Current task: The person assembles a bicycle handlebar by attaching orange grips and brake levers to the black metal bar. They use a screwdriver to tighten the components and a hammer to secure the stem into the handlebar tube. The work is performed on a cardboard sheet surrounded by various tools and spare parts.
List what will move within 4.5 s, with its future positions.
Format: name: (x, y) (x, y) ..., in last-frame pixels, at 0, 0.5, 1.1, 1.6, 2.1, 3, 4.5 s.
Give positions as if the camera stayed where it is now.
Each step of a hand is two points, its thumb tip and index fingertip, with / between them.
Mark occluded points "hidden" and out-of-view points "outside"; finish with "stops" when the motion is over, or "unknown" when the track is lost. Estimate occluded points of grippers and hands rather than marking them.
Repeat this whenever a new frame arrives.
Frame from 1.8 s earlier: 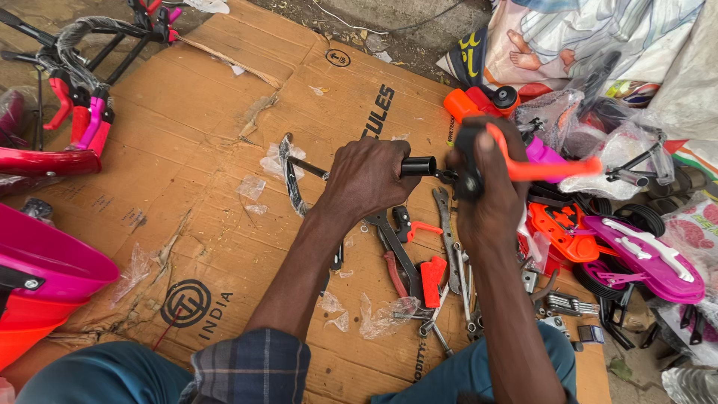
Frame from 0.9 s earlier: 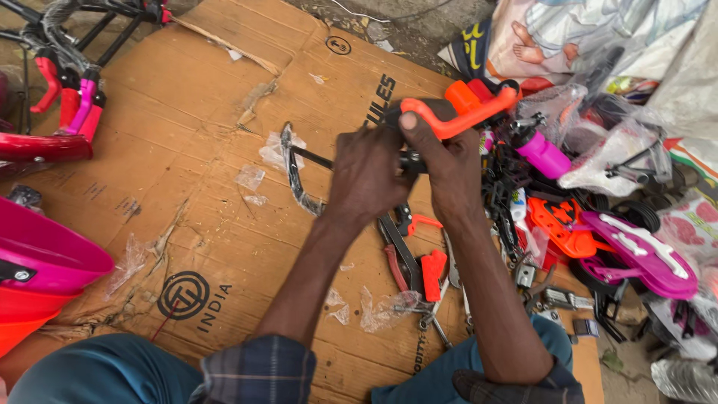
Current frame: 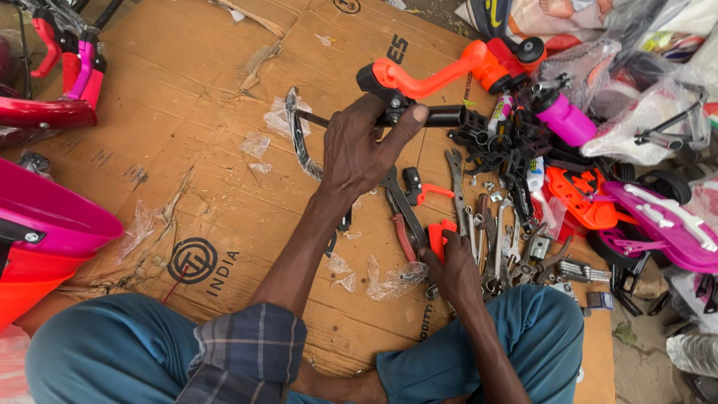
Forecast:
black metal handlebar: (320, 129) (329, 123) (334, 120) (335, 121) (333, 120) (334, 124) (326, 119)
orange and black brake lever: (409, 86) (407, 81) (419, 83) (419, 85) (428, 86) (437, 89) (405, 92)
orange rubber grip: (436, 241) (430, 230) (472, 196) (521, 130) (515, 110) (459, 102) (431, 111)
left hand: (425, 114)/(392, 129) (415, 99)/(397, 117) (422, 103)/(394, 127) (426, 108)/(402, 121) (446, 137)/(409, 120) (440, 136)/(409, 123) (404, 101)/(375, 77)
right hand: (422, 252)/(447, 233) (432, 235)/(437, 222) (494, 171)/(468, 168) (492, 137)/(500, 109) (495, 122)/(492, 111) (516, 28)/(453, 22) (449, 54)/(429, 64)

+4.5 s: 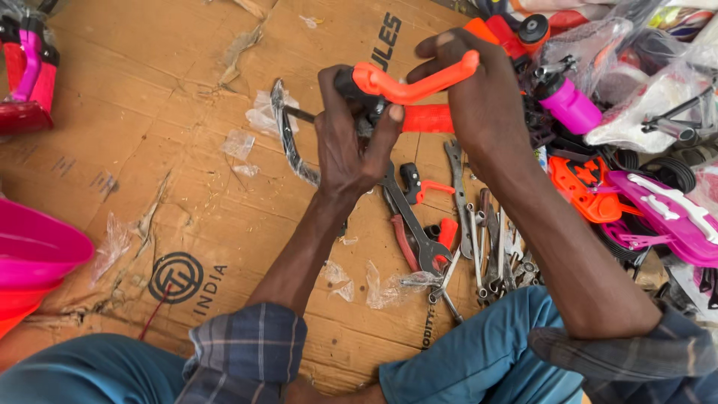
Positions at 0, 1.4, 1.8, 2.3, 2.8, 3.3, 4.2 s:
black metal handlebar: (309, 123) (372, 152) (393, 123) (385, 124) (388, 111) (381, 109) (309, 108)
orange and black brake lever: (398, 90) (255, 28) (250, 40) (237, 55) (234, 66) (222, 68) (205, 135)
orange rubber grip: (432, 118) (210, 66) (221, 80) (207, 94) (203, 101) (194, 105) (190, 167)
left hand: (397, 101)/(363, 73) (166, 30)/outside (203, 111)/(253, 72) (247, 43)/(263, 50) (248, 52)/(254, 53) (224, 78)/(252, 98) (446, 70)/(407, 74)
right hand: (448, 45)/(424, 56) (433, 187)/(446, 164) (475, 155)/(495, 147) (479, 147)/(485, 128) (465, 125)/(486, 98) (460, 120)/(475, 93) (405, 186)/(423, 176)

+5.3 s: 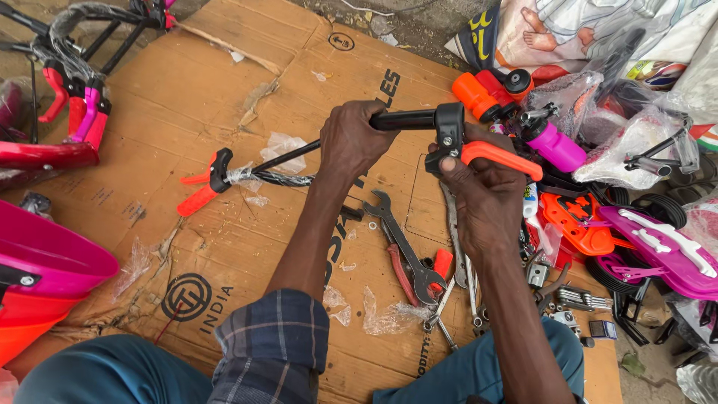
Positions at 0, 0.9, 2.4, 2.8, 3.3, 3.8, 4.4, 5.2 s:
black metal handlebar: (301, 157) (308, 159) (310, 167) (311, 167) (297, 166) stops
orange and black brake lever: (477, 151) (429, 108) (437, 118) (437, 119) (424, 108) (425, 112) (437, 104) (427, 101)
orange rubber grip: (442, 265) (442, 265) (487, 166) (473, 157) (430, 143) (429, 151) (454, 135) (445, 126)
large dark open-ended wrench: (402, 245) (402, 245) (402, 245) (402, 245) (402, 245) (402, 245) (406, 241) (460, 164)
left hand: (400, 124)/(383, 132) (409, 135)/(384, 103) (408, 132)/(385, 115) (412, 132)/(386, 114) (378, 139)/(373, 127) (381, 146)/(365, 146) (391, 140)/(368, 138) (376, 135)/(362, 139)
right hand: (444, 161)/(463, 126) (445, 240)/(454, 234) (471, 186)/(473, 143) (449, 156)/(459, 164) (419, 155)/(437, 126) (415, 167)/(422, 141) (414, 259)/(428, 249) (443, 182)/(460, 153)

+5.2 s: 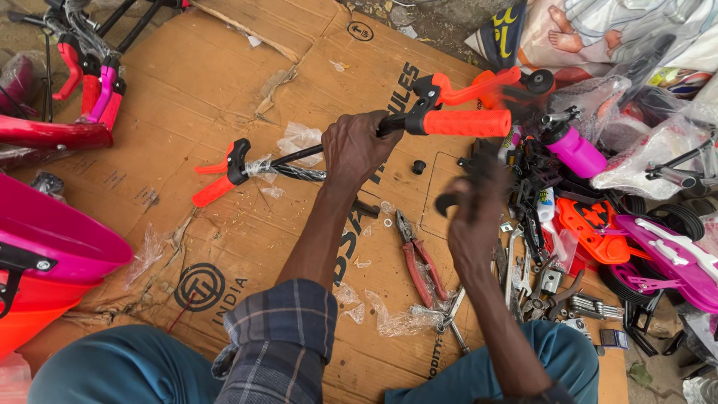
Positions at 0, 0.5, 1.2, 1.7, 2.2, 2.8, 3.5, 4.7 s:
black metal handlebar: (311, 158) (311, 160) (308, 155) (304, 152) (299, 150) (303, 157) (388, 152) (400, 151)
orange and black brake lever: (227, 165) (227, 169) (219, 162) (217, 160) (210, 158) (218, 166) (256, 116) (267, 114)
orange and black brake lever: (450, 97) (453, 106) (438, 97) (434, 95) (424, 90) (427, 97) (518, 142) (522, 149)
orange rubber grip: (213, 192) (213, 195) (204, 189) (204, 187) (196, 186) (205, 194) (230, 151) (236, 140)
orange rubber grip: (467, 123) (461, 127) (453, 121) (445, 118) (433, 113) (435, 117) (542, 165) (546, 173)
large dark open-ended wrench: (485, 163) (436, 132) (535, 212) (525, 178) (474, 141) (398, 297) stops
left hand: (396, 129)/(381, 133) (406, 129)/(381, 133) (386, 116)/(373, 131) (391, 121)/(371, 131) (391, 117)/(368, 128) (385, 128)/(366, 130) (262, 136)/(274, 140) (281, 103)/(288, 104)
right hand: (463, 181)/(483, 152) (436, 180)/(442, 155) (511, 199)/(513, 199) (465, 190)/(471, 195) (449, 199)/(460, 187) (445, 227)/(485, 186) (525, 172)/(547, 151) (544, 169)/(581, 161)

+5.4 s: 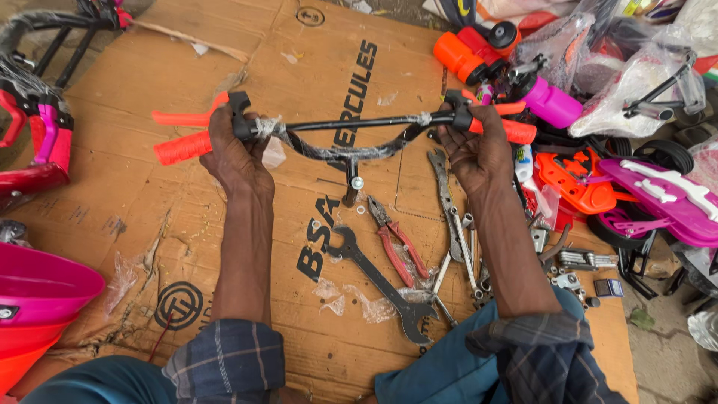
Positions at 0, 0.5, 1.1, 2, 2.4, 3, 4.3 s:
black metal handlebar: (353, 134) (356, 135) (351, 132) (354, 133) (290, 125) (308, 161) (332, 168)
orange and black brake lever: (209, 116) (210, 113) (206, 113) (208, 115) (175, 184) (228, 241) (279, 234)
orange and black brake lever: (480, 108) (482, 105) (480, 101) (483, 101) (407, 107) (394, 123) (422, 135)
orange rubber grip: (183, 148) (187, 148) (183, 146) (182, 150) (166, 225) (224, 268) (263, 259)
orange rubber grip: (507, 130) (509, 132) (505, 130) (508, 130) (409, 130) (397, 139) (425, 154)
left hand: (221, 105)/(230, 105) (224, 105)/(226, 102) (220, 102)/(228, 101) (193, 107)/(239, 107) (157, 191)/(188, 150) (209, 245)/(240, 216) (302, 157)/(295, 160)
right hand: (474, 105)/(463, 98) (477, 109)/(466, 98) (472, 104)/(464, 93) (474, 104)/(462, 93) (470, 153)/(444, 171) (588, 240)/(591, 232) (611, 355)/(613, 345)

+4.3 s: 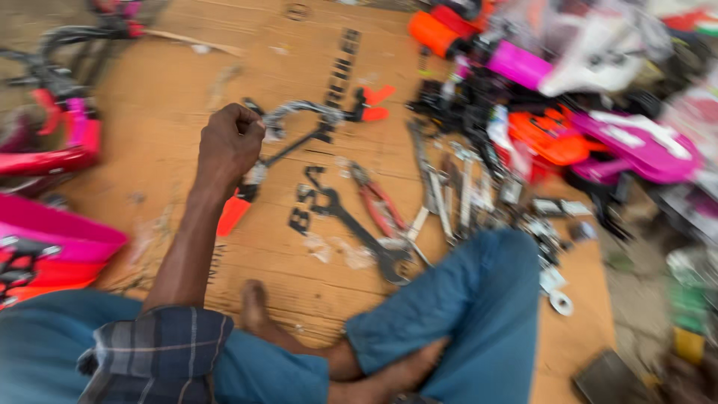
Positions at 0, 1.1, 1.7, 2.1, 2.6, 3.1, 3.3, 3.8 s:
black metal handlebar: (289, 132) (266, 98) (263, 100) (262, 99) (265, 101) (265, 103) (267, 97) (270, 107)
orange and black brake lever: (245, 193) (185, 126) (179, 130) (178, 131) (184, 135) (187, 140) (189, 135) (192, 145)
orange and black brake lever: (370, 97) (340, 85) (333, 87) (332, 87) (334, 86) (335, 90) (338, 82) (339, 89)
orange rubber grip: (231, 215) (187, 147) (178, 154) (178, 160) hidden hidden hidden (198, 171)
orange rubber grip: (375, 114) (345, 105) (337, 107) (336, 107) (339, 107) (340, 110) (343, 102) (343, 109)
yellow and green screwdriver: hidden (319, 200) (253, 185) (247, 178) (260, 178) (247, 183) (261, 181) (246, 186)
left hand: (259, 123)/(255, 127) (214, 147)/(197, 145) (209, 144)/(201, 134) (213, 144)/(206, 138) (216, 151)/(212, 153) (218, 149)/(215, 141) (220, 150)/(217, 145) (223, 155)/(218, 137)
right hand: (574, 300)/(578, 291) (329, 240)/(334, 212) (283, 222)/(278, 193) (294, 218)/(273, 190) (290, 192)/(290, 183) (281, 214)/(277, 192) (288, 200)/(288, 194) (277, 219)/(275, 204)

